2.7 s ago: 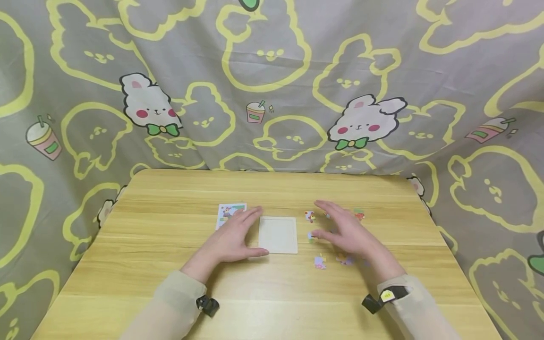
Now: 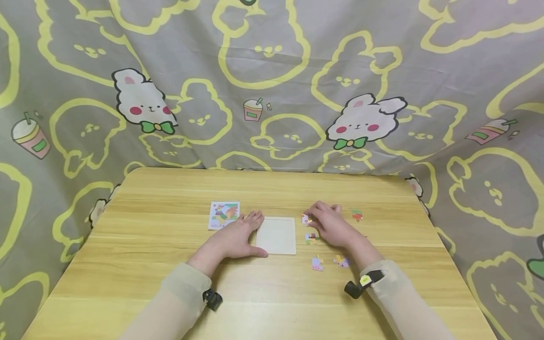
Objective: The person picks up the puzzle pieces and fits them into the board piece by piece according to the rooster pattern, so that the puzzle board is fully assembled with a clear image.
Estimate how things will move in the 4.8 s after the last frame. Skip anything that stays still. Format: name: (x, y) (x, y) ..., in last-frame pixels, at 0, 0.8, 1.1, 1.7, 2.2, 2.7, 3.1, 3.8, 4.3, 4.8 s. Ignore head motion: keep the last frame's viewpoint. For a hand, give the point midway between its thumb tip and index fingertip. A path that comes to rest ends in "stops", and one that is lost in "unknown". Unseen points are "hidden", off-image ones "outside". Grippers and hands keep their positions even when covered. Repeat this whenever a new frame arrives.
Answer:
white and red puzzle piece with rooster head: (306, 219) (302, 216) (296, 216) (280, 219) (272, 223) (268, 226) stops
right hand: (307, 220) (304, 219) (298, 218) (282, 220) (272, 225) (267, 227) (266, 225) (264, 224) (264, 224) (277, 221)

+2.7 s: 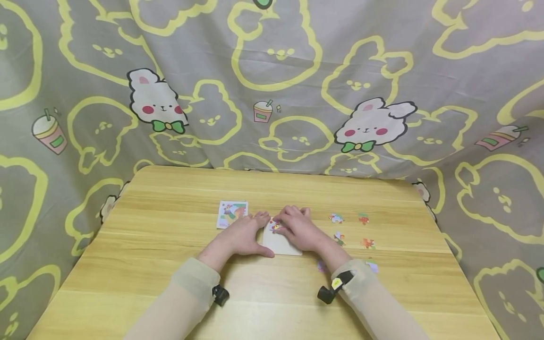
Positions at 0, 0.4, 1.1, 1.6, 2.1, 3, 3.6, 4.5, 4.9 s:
right hand: (274, 227) (273, 226) (271, 225) (271, 224) (285, 221) (322, 221) (334, 223) stops

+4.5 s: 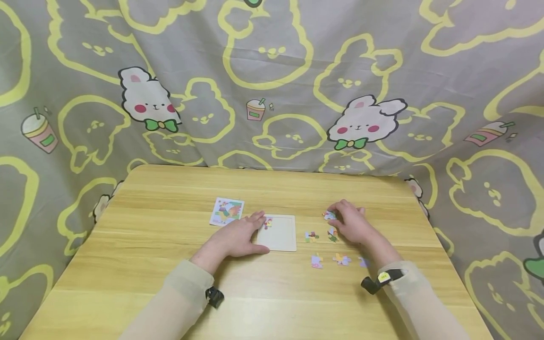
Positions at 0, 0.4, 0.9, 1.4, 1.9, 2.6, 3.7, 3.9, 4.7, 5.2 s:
light blue puzzle piece: (329, 215) (329, 216) (330, 218) (328, 220) (327, 219) (324, 220) (322, 221) (318, 222) (300, 218) (282, 221)
right hand: (330, 217) (328, 217) (331, 219) (332, 221) (330, 221) (327, 221) (324, 223) (322, 223) (302, 217) (285, 219)

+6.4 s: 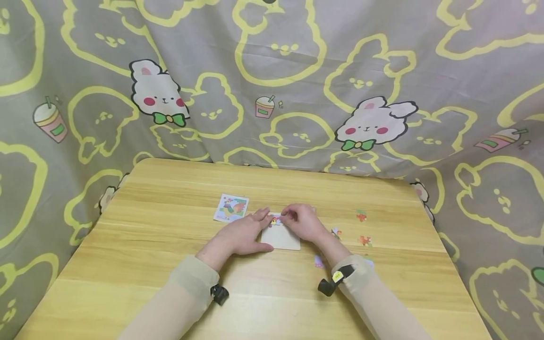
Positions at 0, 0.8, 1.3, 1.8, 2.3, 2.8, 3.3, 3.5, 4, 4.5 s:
right hand: (281, 219) (281, 218) (282, 218) (281, 221) (281, 221) (285, 217) (306, 212) (316, 212) (340, 214) (358, 215)

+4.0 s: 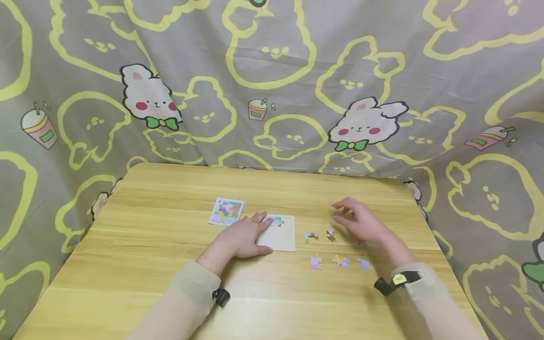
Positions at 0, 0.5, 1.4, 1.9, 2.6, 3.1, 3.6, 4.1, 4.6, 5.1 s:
green and red puzzle piece: hidden hidden (357, 214) (357, 215) (355, 215) (348, 214) (328, 212) (308, 215) (291, 221) (285, 221)
right hand: (334, 214) (352, 215) (361, 216) (360, 216) (359, 217) (350, 214) (331, 215) (310, 219) (293, 222) (288, 223)

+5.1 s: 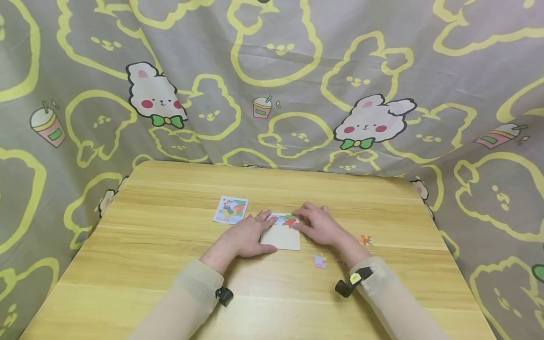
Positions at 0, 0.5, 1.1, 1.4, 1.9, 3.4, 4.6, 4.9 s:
right hand: (292, 222) (289, 222) (288, 223) (289, 224) (289, 223) (289, 223) (309, 226) (317, 236)

